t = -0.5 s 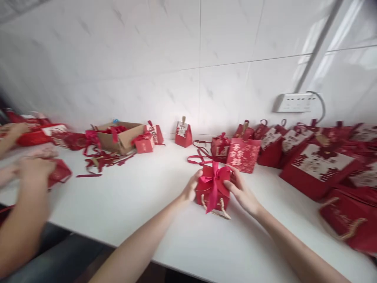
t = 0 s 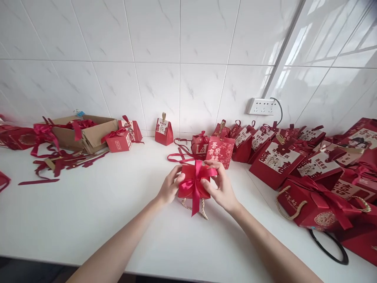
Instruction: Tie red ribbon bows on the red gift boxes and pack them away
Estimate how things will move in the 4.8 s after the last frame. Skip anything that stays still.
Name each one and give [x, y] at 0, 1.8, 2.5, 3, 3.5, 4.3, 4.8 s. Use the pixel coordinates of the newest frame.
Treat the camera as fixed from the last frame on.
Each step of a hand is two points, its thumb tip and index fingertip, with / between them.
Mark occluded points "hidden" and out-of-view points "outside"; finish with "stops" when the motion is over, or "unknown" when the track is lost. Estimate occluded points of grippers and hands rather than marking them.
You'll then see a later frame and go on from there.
left hand: [186, 172]/[190, 169] [183, 169]/[181, 175] [182, 170]/[180, 176] [188, 174]/[179, 163] [194, 180]/[183, 161] [193, 175]/[180, 163] [193, 175]/[179, 164]
right hand: [203, 178]/[206, 173] [209, 171]/[212, 180] [209, 171]/[211, 181] [209, 169]/[212, 179] [208, 173]/[207, 182] [201, 187]/[206, 192] [198, 196]/[210, 206]

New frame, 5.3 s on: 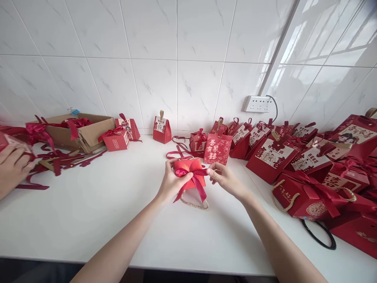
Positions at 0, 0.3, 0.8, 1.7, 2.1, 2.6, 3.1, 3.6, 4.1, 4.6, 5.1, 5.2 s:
left hand: [192, 172]/[179, 161] [193, 171]/[180, 161] [184, 166]/[177, 161] [181, 167]/[178, 173] stops
right hand: [205, 170]/[211, 176] [203, 166]/[203, 175] stops

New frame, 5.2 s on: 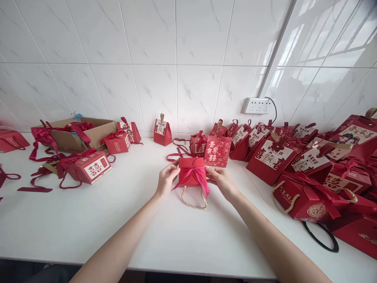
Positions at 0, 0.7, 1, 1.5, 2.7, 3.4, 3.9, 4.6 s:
red gift box with gold rope handles and ribbon bow: [191, 172] [192, 173] [192, 173] [192, 172] [192, 172] [197, 178] stops
red gift box with white double-happiness panel and ribbon bow: [89, 167] [89, 167] [89, 167] [89, 167] [89, 167] [89, 167] [83, 169] [97, 167]
left hand: [181, 168]/[176, 175] [181, 169]/[176, 176] [181, 169]/[176, 176] [181, 168]/[176, 176] [181, 169]/[176, 176] [179, 167]/[179, 171] [87, 170]/[50, 166] [105, 171]/[73, 160]
right hand: [206, 167]/[203, 174] [206, 167]/[203, 174] [206, 166]/[203, 175] [206, 166]/[202, 174] [206, 166]/[203, 174] [200, 188]/[206, 157] [202, 187]/[206, 160] [200, 187]/[200, 166]

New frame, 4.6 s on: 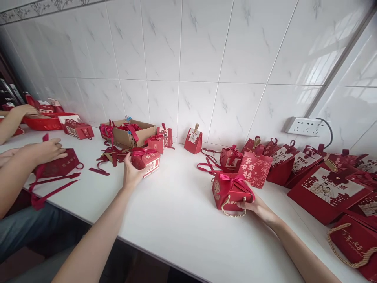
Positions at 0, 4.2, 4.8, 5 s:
red gift box with white double-happiness panel and ribbon bow: [145, 161] hidden [220, 184] [218, 177]

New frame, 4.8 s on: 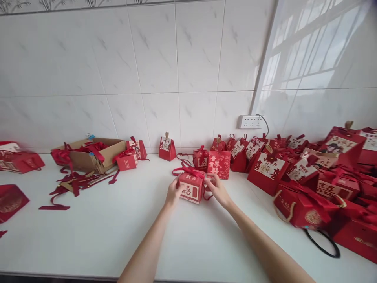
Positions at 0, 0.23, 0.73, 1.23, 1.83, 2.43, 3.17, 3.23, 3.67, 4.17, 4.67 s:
red gift box with white double-happiness panel and ribbon bow: [191, 186] [189, 180] [197, 182] [201, 197] [202, 196] [202, 189] [199, 190] [198, 192] [201, 194] [203, 191] [204, 188]
left hand: [186, 183]/[183, 174] [171, 176]/[167, 173] [185, 176]/[188, 177] [192, 180]/[190, 176] [190, 181]/[182, 190] [200, 199]/[197, 211] [186, 171]/[184, 178] [191, 172]/[189, 178] [194, 181]/[189, 185] unknown
right hand: [205, 175]/[204, 178] [208, 176]/[205, 177] [220, 169]/[213, 171] [214, 173]/[211, 184] [211, 183]/[218, 194] [214, 174]/[219, 185] [209, 177]/[211, 187] [208, 178]/[209, 188] [209, 178]/[210, 188] [210, 181]/[216, 188] [215, 176]/[219, 184]

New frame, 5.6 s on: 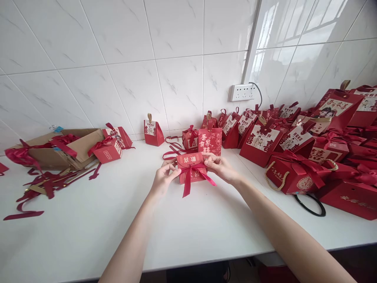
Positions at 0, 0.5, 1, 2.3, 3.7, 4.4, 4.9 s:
red gift box with white double-happiness panel and ribbon bow: [191, 169] [192, 169] [191, 169] [187, 168] [185, 168] [178, 165] [179, 165]
left hand: [182, 168]/[175, 175] [181, 168]/[175, 175] [180, 167]/[175, 175] [191, 173]/[176, 155] [187, 170]/[173, 159] [182, 166]/[167, 158] [182, 165]/[166, 157]
right hand: [206, 161]/[212, 169] [205, 160]/[210, 167] [205, 160]/[206, 167] [196, 168]/[199, 163] [195, 176]/[194, 152] [199, 163]/[204, 171] [195, 182]/[199, 181]

